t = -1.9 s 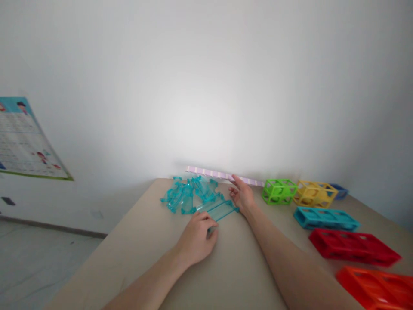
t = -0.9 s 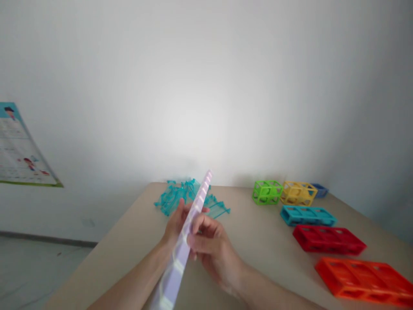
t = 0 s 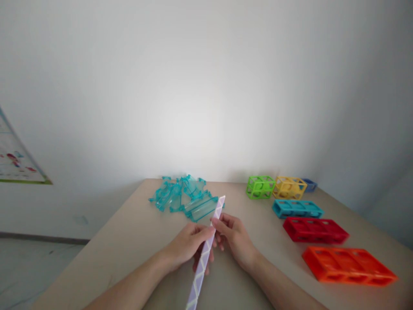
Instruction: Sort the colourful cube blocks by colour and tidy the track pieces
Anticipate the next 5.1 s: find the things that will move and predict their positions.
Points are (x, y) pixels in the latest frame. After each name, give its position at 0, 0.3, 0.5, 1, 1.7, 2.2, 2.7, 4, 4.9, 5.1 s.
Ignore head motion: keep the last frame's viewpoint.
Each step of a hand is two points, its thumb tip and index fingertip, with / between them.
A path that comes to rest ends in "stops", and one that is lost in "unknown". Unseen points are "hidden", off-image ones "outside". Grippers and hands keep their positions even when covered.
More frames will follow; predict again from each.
purple and white snake puzzle: (206, 250) (198, 249) (198, 249) (202, 251) (112, 223) (107, 223) (106, 241) (124, 253) (118, 235) (118, 235)
straight clear teal track piece: (204, 212) (204, 212) (204, 212) (204, 212) (204, 212) (204, 212) (204, 212) (204, 212) (213, 217) (215, 219)
straight clear teal track piece: (197, 204) (197, 204) (197, 204) (197, 204) (197, 204) (197, 204) (197, 204) (197, 204) (202, 208) (203, 211)
left hand: (215, 227)/(217, 249) (209, 219)/(215, 242) (210, 220)/(215, 241) (216, 225)/(216, 245) (139, 182)/(138, 197) (122, 214)/(120, 216) (121, 236)/(120, 233) (143, 285)/(152, 272) (181, 220)/(195, 217) (187, 211)/(198, 209)
right hand: (212, 218)/(213, 229) (213, 225)/(211, 223) (214, 224)/(212, 222) (215, 211)/(222, 226) (212, 214)/(212, 223) (280, 174)/(280, 168) (273, 175)/(274, 164) (208, 224)/(205, 211) (217, 224)/(209, 223) (225, 226)/(216, 225)

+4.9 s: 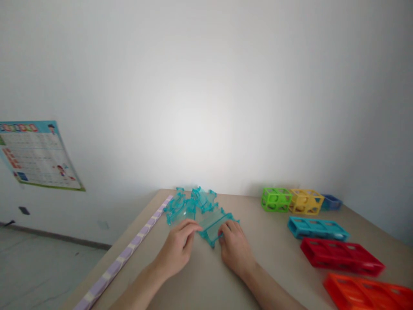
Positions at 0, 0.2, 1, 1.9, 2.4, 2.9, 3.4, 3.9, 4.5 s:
straight clear teal track piece: (221, 231) (224, 234) (231, 222) (233, 234) (233, 237) (231, 245) (233, 245) (237, 240) (229, 242)
straight clear teal track piece: (212, 221) (213, 225) (208, 222) (213, 227) (218, 231) (224, 240) (225, 240) (220, 237) (223, 241)
left hand: (192, 232)/(204, 230) (198, 223)/(208, 222) (214, 220)/(221, 212) (219, 221)/(215, 226) (225, 227)/(224, 232) (230, 238)/(228, 246) (232, 238)/(230, 244) (227, 234)/(228, 240) (229, 231)/(231, 244)
right hand: (227, 239)/(219, 237) (235, 242)/(226, 240) (235, 219)/(241, 215) (236, 219)/(235, 221) (234, 219)/(234, 221) (229, 221)/(234, 228) (231, 220)/(234, 227) (235, 216)/(239, 224) (228, 220)/(232, 227)

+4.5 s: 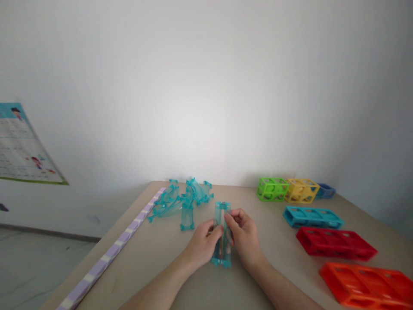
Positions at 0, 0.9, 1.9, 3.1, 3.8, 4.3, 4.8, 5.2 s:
straight clear teal track piece: (226, 234) (218, 220) (247, 204) (236, 186) stops
straight clear teal track piece: (219, 233) (213, 219) (247, 201) (236, 184) stops
left hand: (226, 223)/(228, 236) (213, 211)/(216, 210) (217, 213)/(216, 218) (219, 216)/(219, 221) (219, 216)/(219, 222) (219, 218)/(219, 222) (221, 219)/(222, 225) (222, 221)/(222, 224)
right hand: (225, 212)/(229, 219) (215, 227)/(215, 227) (257, 210)/(246, 201) (231, 194)/(229, 184) (260, 189)/(269, 188) (261, 188)/(270, 189) (279, 185)/(274, 174) (286, 190)/(281, 179)

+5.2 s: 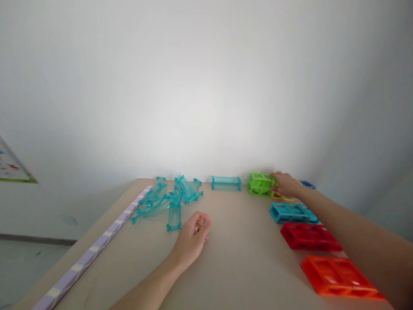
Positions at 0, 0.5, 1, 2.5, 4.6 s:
left hand: (211, 220)/(211, 223) (211, 222)/(211, 223) (211, 223)/(212, 225) (257, 196)/(252, 187) unknown
right hand: (273, 187)/(268, 176) (268, 186)/(269, 177) (274, 187)/(274, 178) (281, 194)/(269, 181) (209, 228)/(206, 231)

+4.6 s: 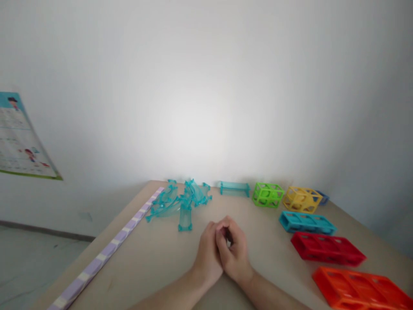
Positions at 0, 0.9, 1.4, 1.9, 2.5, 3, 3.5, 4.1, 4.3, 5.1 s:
curved clear teal track piece: (168, 202) (168, 202) (168, 202) (168, 202) (168, 202) (169, 205) (162, 206) (161, 205) (165, 206) (178, 209)
clear teal track piece: (196, 191) (196, 191) (197, 192) (199, 185) (202, 193) stops
right hand: (220, 229)/(217, 231) (214, 192)/(211, 196) (199, 204)/(199, 193) (202, 192)/(204, 193) (211, 204)/(211, 203) (204, 202)/(207, 201) (210, 211)/(210, 194) (195, 220)/(189, 218) (200, 213)/(193, 213) (189, 219)/(187, 208)

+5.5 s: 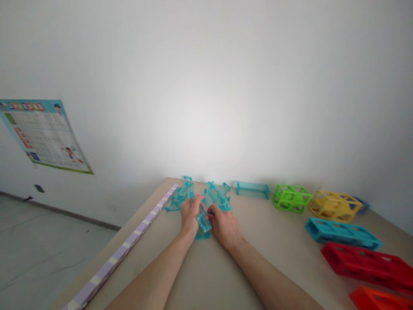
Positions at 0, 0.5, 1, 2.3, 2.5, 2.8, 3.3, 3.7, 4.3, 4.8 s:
curved clear teal track piece: (202, 231) (203, 224) (209, 214) (222, 237) (223, 239) (232, 234) (230, 232) (228, 232) (233, 235) (235, 242)
curved clear teal track piece: (203, 217) (218, 196) (225, 207) (231, 240) (232, 243) (242, 238) (240, 235) (239, 235) (242, 239) (243, 245)
left hand: (202, 193)/(203, 202) (198, 191)/(196, 199) (210, 197)/(205, 203) (230, 220)/(230, 225) (230, 222)/(231, 223) (234, 220)/(233, 221) (233, 219)/(233, 206) (232, 216)/(232, 214) (239, 225)/(239, 219) (239, 223)/(241, 228)
right hand: (210, 215)/(207, 213) (221, 220)/(224, 225) (227, 227)/(230, 230) (242, 218)/(238, 215) (239, 219)/(241, 212) (246, 214)/(238, 220) (240, 217)/(237, 213) (237, 219)/(235, 215) (243, 216)/(240, 216) (244, 214)/(241, 223)

